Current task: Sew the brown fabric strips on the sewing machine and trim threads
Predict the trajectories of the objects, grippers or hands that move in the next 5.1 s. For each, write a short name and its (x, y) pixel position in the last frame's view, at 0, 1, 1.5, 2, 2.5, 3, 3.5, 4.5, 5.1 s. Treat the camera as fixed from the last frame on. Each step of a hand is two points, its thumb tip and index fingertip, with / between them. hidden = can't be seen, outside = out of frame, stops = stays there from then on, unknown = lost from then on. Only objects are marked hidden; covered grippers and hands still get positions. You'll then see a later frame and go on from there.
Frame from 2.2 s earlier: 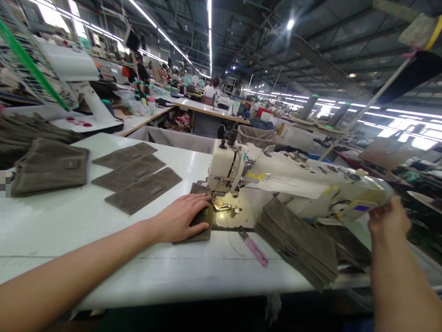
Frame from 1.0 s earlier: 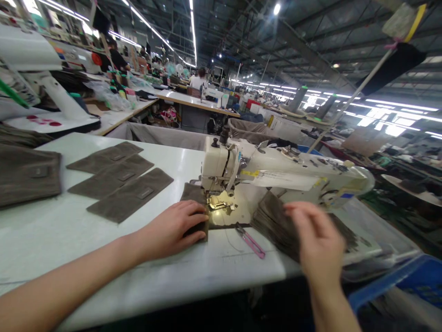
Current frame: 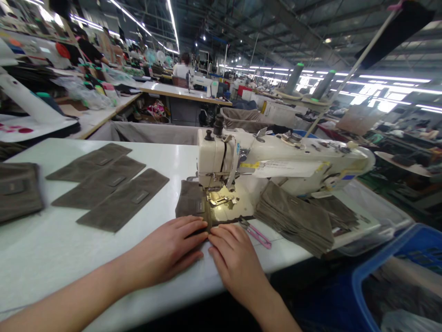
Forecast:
brown fabric strip with label: (191, 211) (191, 207) (191, 205) (190, 203) (191, 201) (191, 199) (191, 197) stops
left hand: (199, 252)/(210, 240) (199, 249)/(211, 235) (199, 247)/(211, 231) (199, 245)/(211, 228) (199, 245)/(210, 226) (199, 244)/(211, 222) (200, 242)/(210, 219) (203, 242)/(210, 212) (203, 238)/(209, 218)
right hand: (212, 247)/(205, 237) (211, 242)/(205, 231) (211, 240)/(204, 229) (211, 236)/(204, 226) (211, 234)/(205, 224) (211, 231)/(204, 221) (211, 228)/(205, 219) (211, 224)/(207, 214) (212, 223)/(207, 213)

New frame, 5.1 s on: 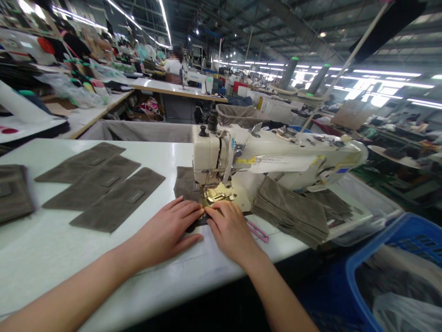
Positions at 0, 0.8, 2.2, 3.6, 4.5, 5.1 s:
brown fabric strip with label: (188, 192) (188, 191) (187, 188) (186, 185) stops
left hand: (201, 235)/(207, 215) (202, 235)/(206, 210) (205, 227)/(206, 206) (205, 222)/(206, 199) (204, 221)/(206, 197) (205, 218)/(203, 192)
right hand: (209, 220)/(205, 210) (210, 218)/(206, 208) (209, 217)/(206, 206) (210, 217)/(207, 206) (210, 217)/(207, 206) (219, 213)/(213, 205)

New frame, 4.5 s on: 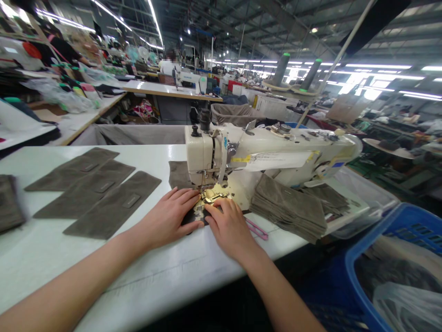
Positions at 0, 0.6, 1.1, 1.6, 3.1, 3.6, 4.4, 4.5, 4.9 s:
brown fabric strip with label: (182, 185) (181, 184) (172, 216) (172, 220) (180, 253) (180, 256) (181, 255) (181, 256) (178, 261)
pink thread snips: (255, 229) (255, 229) (241, 221) (246, 225) (225, 238) (216, 233) (210, 231) (211, 230) (215, 237)
left hand: (203, 223)/(204, 198) (203, 219)/(200, 193) (181, 272)/(192, 242) (174, 255)/(180, 256) (187, 227)/(190, 231) (184, 224)/(190, 227) (179, 226)/(182, 221) (179, 222)/(181, 219) (182, 218)/(186, 211)
right hand: (208, 218)/(204, 207) (217, 213)/(211, 206) (242, 222)/(238, 221) (237, 222)/(237, 224) (209, 253)/(206, 233) (198, 238)/(203, 239) (192, 233)/(201, 240) (194, 232)/(201, 239) (198, 238)/(202, 246)

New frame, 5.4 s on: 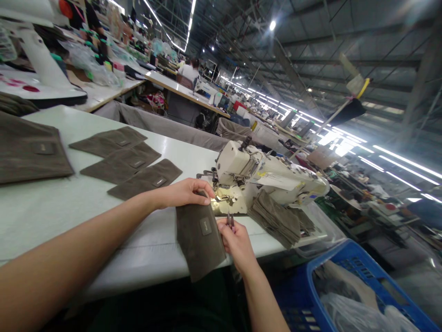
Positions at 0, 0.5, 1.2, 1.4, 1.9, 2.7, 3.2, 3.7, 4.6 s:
brown fabric strip with label: (200, 236) (202, 236) (201, 237) (202, 236) (203, 237) (224, 226) (230, 232) (237, 236) (211, 267)
pink thread snips: (231, 223) (230, 223) (231, 221) (231, 220) (231, 222) (265, 228) (274, 242) (275, 247) (249, 276)
left hand: (212, 204)/(212, 200) (213, 207)/(214, 202) (215, 218)/(214, 220) stops
right hand: (216, 223)/(215, 229) (215, 221)/(216, 225) (221, 218)/(217, 226) (221, 218)/(217, 226) (217, 219)/(219, 225) (250, 219)/(247, 220) (261, 232)/(264, 242) (265, 235)/(261, 243) (233, 272)/(229, 265)

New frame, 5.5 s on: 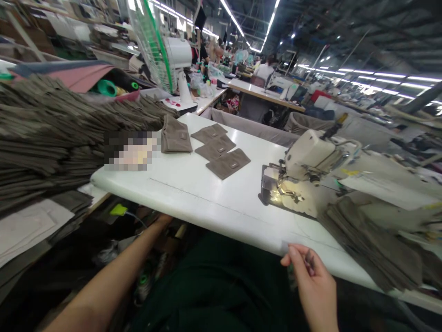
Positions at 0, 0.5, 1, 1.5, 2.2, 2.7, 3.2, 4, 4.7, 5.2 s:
brown fabric strip with label: (369, 237) (369, 237) (369, 237) (369, 237) (369, 222) (396, 226) (303, 224) (276, 229) (264, 209) (263, 207)
pink thread snips: (308, 267) (304, 249) (301, 235) (298, 223) hidden hidden (393, 288) (327, 269) (293, 251) (285, 247)
right hand: (289, 248)/(287, 254) (335, 234)/(322, 231) (341, 240)/(326, 234) (297, 222)/(295, 222) (391, 248)/(379, 243) (412, 264)/(390, 253) (375, 263)/(352, 253) (306, 255)/(304, 264) (289, 244)/(282, 238) (287, 243)/(280, 238)

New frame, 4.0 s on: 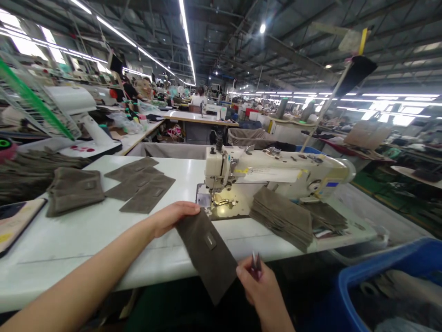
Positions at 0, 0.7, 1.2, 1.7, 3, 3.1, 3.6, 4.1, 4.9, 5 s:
brown fabric strip with label: (207, 251) (202, 233) (202, 231) (202, 231) (203, 223) (203, 223) (204, 219) (203, 207) (202, 202) (203, 201)
pink thread snips: (256, 267) (228, 265) (222, 265) (221, 265) (218, 261) (218, 262) (218, 265) (217, 244) (216, 227) (216, 227)
left hand: (206, 212)/(203, 218) (208, 201)/(205, 203) (208, 199)/(205, 202) (208, 199)/(204, 202) (211, 230)/(218, 226) (209, 233)/(217, 227) (208, 231)/(217, 223) (208, 220)/(216, 212) (207, 227)/(214, 224) (207, 226)/(215, 222)
right hand: (236, 263)/(241, 273) (225, 259)/(217, 257) (225, 259)/(216, 258) (224, 259)/(216, 258) (221, 260)/(216, 255) (222, 260)/(216, 256) (224, 264)/(213, 251) (221, 243)/(214, 236) (219, 227)/(213, 221) (219, 228)/(213, 220)

